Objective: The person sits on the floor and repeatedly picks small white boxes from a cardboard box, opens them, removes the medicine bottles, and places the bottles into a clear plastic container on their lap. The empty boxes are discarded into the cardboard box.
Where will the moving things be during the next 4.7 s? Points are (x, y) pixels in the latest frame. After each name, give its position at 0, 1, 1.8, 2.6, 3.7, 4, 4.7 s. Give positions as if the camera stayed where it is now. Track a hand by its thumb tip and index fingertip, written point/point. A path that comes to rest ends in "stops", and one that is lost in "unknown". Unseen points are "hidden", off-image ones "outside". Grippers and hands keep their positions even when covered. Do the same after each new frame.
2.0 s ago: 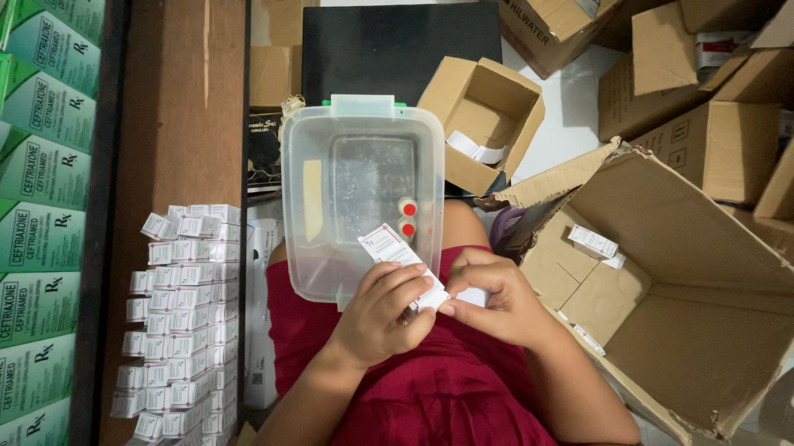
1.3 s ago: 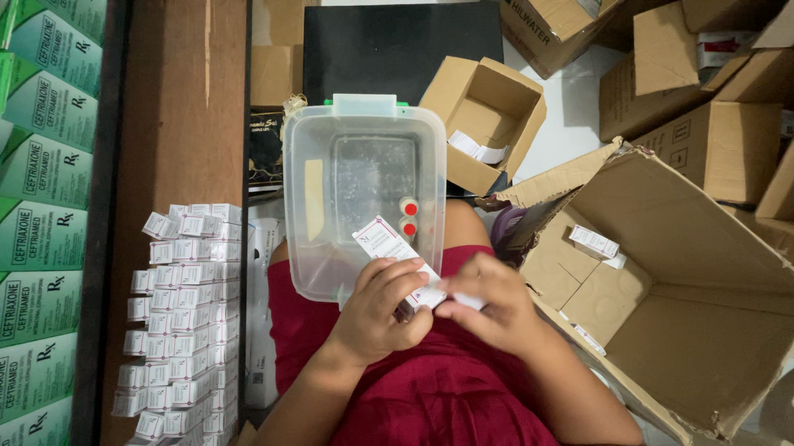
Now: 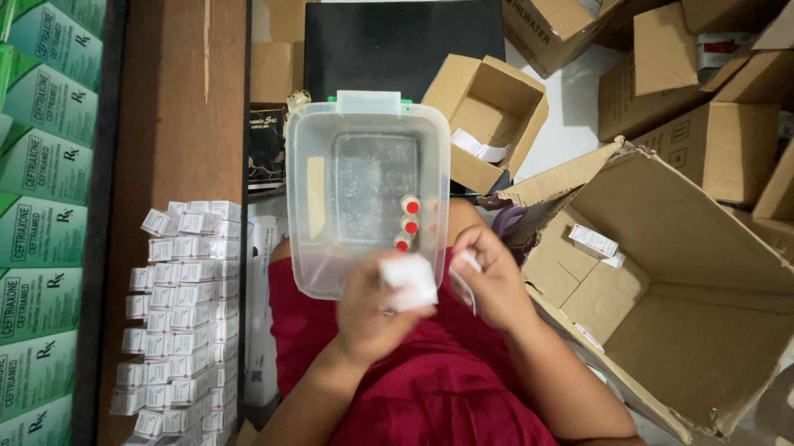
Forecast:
small white medicine box: (407, 281) (345, 251) (351, 244) (367, 250) (349, 240) (350, 244) (342, 247)
folded paper leaflet: (465, 275) hidden (418, 257) (412, 253) (382, 245) (382, 249) (382, 258)
red-capped glass vial: (402, 242) hidden (379, 256) (376, 243) (373, 243) (372, 245) (363, 249)
left hand: (429, 308)/(415, 279) (346, 262)/(324, 220) (354, 261)/(334, 216) (361, 256)/(355, 225) (363, 266)/(329, 224) (377, 270)/(331, 227) (361, 262)/(323, 231)
right hand: (451, 265)/(457, 250) (390, 240)/(390, 237) (396, 263)/(397, 251) (417, 258)/(410, 229) (387, 270)/(376, 266) (380, 268)/(369, 266) (386, 275)/(384, 261)

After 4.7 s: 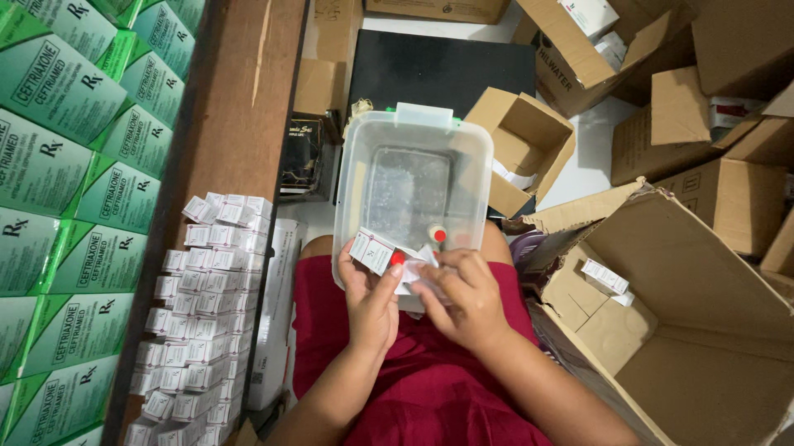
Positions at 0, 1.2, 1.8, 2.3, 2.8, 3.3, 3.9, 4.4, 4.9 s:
small white medicine box: (377, 254) (383, 271) (392, 269) (403, 268) (402, 268) (413, 271) (412, 277) (418, 270) (416, 290)
folded paper leaflet: (419, 268) hidden (442, 291) hidden hidden hidden hidden hidden hidden
red-capped glass vial: (396, 259) hidden (405, 282) (415, 281) (407, 276) hidden hidden hidden hidden
left hand: (395, 270)/(360, 236) (392, 268)/(367, 249) (415, 307)/(376, 243) (417, 296)/(390, 242) (409, 294)/(386, 233) (418, 287)/(412, 242) (428, 311)/(407, 243) (428, 293)/(410, 253) (414, 322)/(403, 264)
right hand: (421, 285)/(423, 270) (408, 293)/(407, 277) (427, 293)/(434, 272) (425, 289)/(446, 262) (436, 334)/(425, 275) (430, 301)/(430, 275) (434, 301)/(426, 279) (436, 282)/(436, 273) (419, 302)/(424, 255)

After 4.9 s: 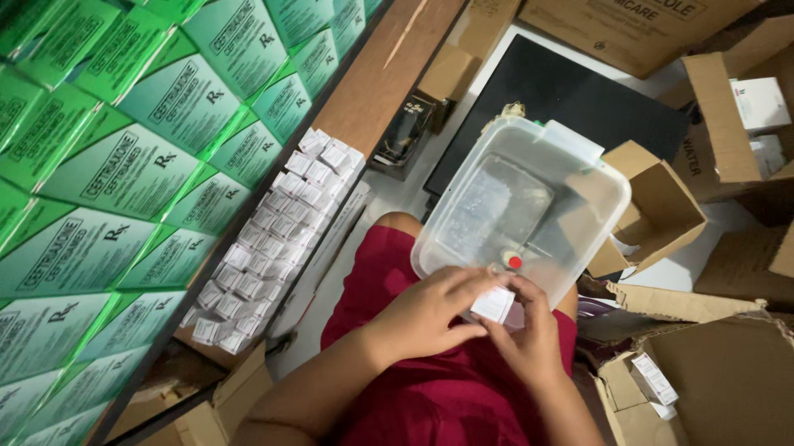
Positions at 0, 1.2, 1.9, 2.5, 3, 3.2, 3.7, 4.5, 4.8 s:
clear plastic container: (521, 217) (521, 217) (540, 233) (514, 219) (526, 215) (544, 218) (530, 229) stops
small white medicine box: (493, 304) (333, 147) hidden hidden hidden hidden hidden hidden hidden
small white medicine box: (654, 378) (654, 378) (654, 378) (625, 385) (662, 403) (645, 378) (493, 280) (495, 284) (490, 276)
left hand: (483, 332)/(499, 275) (330, 148)/(327, 128) (496, 259)/(492, 234) (508, 289)/(514, 270) (518, 296)/(521, 275) (536, 321)/(540, 278) (503, 293)/(490, 254) (491, 269)/(490, 248) (501, 290)/(496, 255)
right hand: (483, 316)/(512, 275) (491, 319)/(492, 315) (659, 384)/(664, 381) (629, 411)/(658, 386) (669, 411)/(681, 394) (639, 385)/(667, 363) (506, 336)/(536, 293) (508, 348)/(529, 311) (500, 325)/(530, 318)

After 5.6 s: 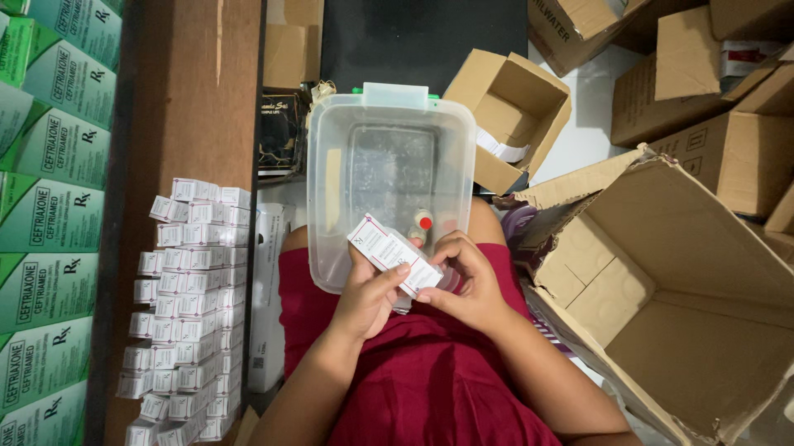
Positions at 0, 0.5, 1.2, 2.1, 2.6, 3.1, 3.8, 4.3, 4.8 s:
small white medicine box: (395, 255) (398, 250) (380, 230) (376, 260) (396, 295) (412, 299) (423, 284) (441, 295) (442, 304)
folded paper leaflet: (489, 142) (489, 142) (490, 125) hidden hidden (411, 197) (398, 232) (418, 215) (421, 217)
red-capped glass vial: (424, 221) (424, 221) (424, 221) (411, 219) (400, 217) (396, 236) (406, 223) (423, 203) (427, 207)
left hand: (403, 268)/(385, 229) (414, 274)/(404, 231) (386, 252)/(359, 220) (376, 271)/(361, 257) (397, 304)/(396, 274) (421, 312)/(415, 280) (407, 284)/(413, 253) (426, 298)/(438, 271) (436, 304)/(441, 276)
right hand: (420, 297)/(433, 266) (443, 283)/(452, 225) (492, 126)/(493, 125) (429, 219)/(427, 208) (427, 230)/(426, 214) (418, 207)/(410, 185) (408, 248)/(408, 211) (429, 224)/(431, 188) (430, 233)/(439, 214)

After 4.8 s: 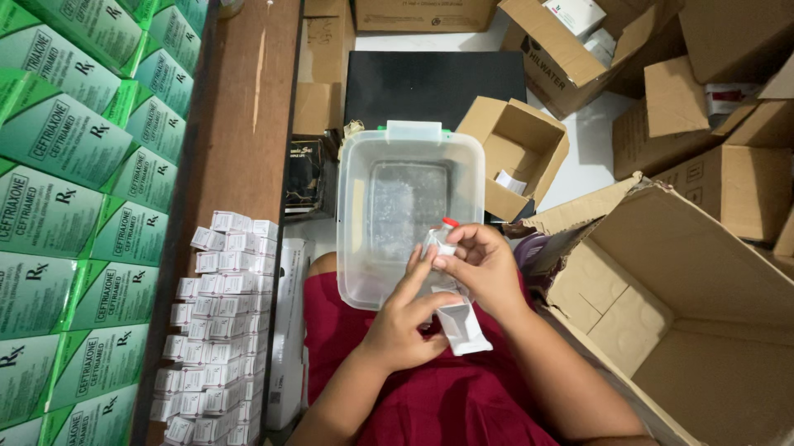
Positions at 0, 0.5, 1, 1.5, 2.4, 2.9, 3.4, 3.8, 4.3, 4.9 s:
small white medicine box: (459, 325) (424, 292) (418, 287) (420, 279) (414, 278) (424, 278) (422, 284) (420, 288) (415, 279) (404, 291)
folded paper leaflet: (435, 245) (439, 264) (438, 265) (433, 256) (431, 271) hidden hidden hidden hidden hidden
red-capped glass vial: (440, 237) (446, 252) (444, 256) (436, 251) (444, 271) (420, 270) (419, 280) (424, 281) hidden hidden
left hand: (452, 327)/(457, 299) (420, 294)/(419, 260) (417, 287)/(408, 271) (421, 287)/(413, 266) (418, 293)/(403, 282) (417, 291)/(392, 272) (422, 299)/(398, 281) (412, 299)/(401, 278) (415, 299)/(410, 293) (414, 309)/(422, 304)
right hand: (444, 261)/(452, 244) (458, 276)/(470, 257) (445, 280)/(469, 263) (433, 274)/(457, 260) (430, 293)/(439, 263) (415, 328)/(423, 248) (413, 331)/(414, 266) (475, 284)/(449, 251) (426, 293)/(438, 270) (428, 285)/(425, 274)

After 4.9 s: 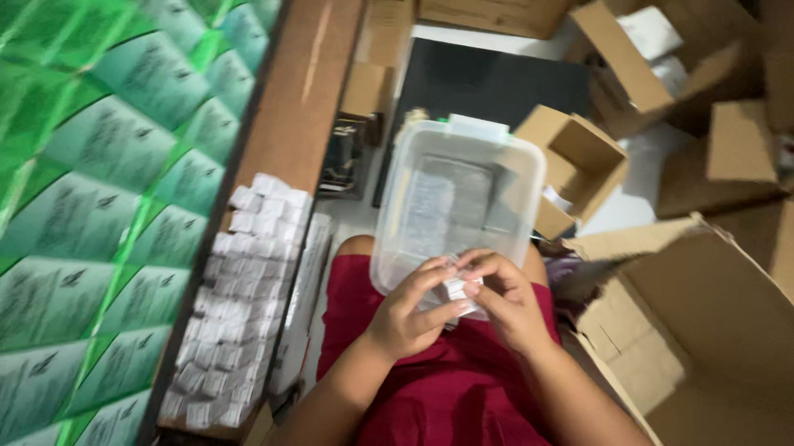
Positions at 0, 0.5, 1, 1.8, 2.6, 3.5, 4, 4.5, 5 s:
small white medicine box: (457, 287) (315, 168) (305, 164) hidden hidden (354, 185) stops
small white medicine box: hidden hidden hidden (621, 415) (631, 401) (524, 312) (510, 306) (502, 303) (507, 291)
left hand: (448, 308)/(463, 305) (322, 177)/(309, 159) (311, 186)/(309, 171) (347, 220)/(333, 198) (471, 283)/(473, 275) (492, 330)/(505, 317) (499, 336)/(501, 304) (497, 335)/(476, 282) (497, 323)/(497, 286)
right hand: (468, 288)/(466, 277) (520, 274)/(524, 260) (581, 287)/(583, 282) (633, 393)/(643, 379) (617, 384)/(621, 391) (513, 361)/(536, 326) (531, 318)/(527, 294) (517, 314)/(514, 304) (514, 315)/(516, 300)

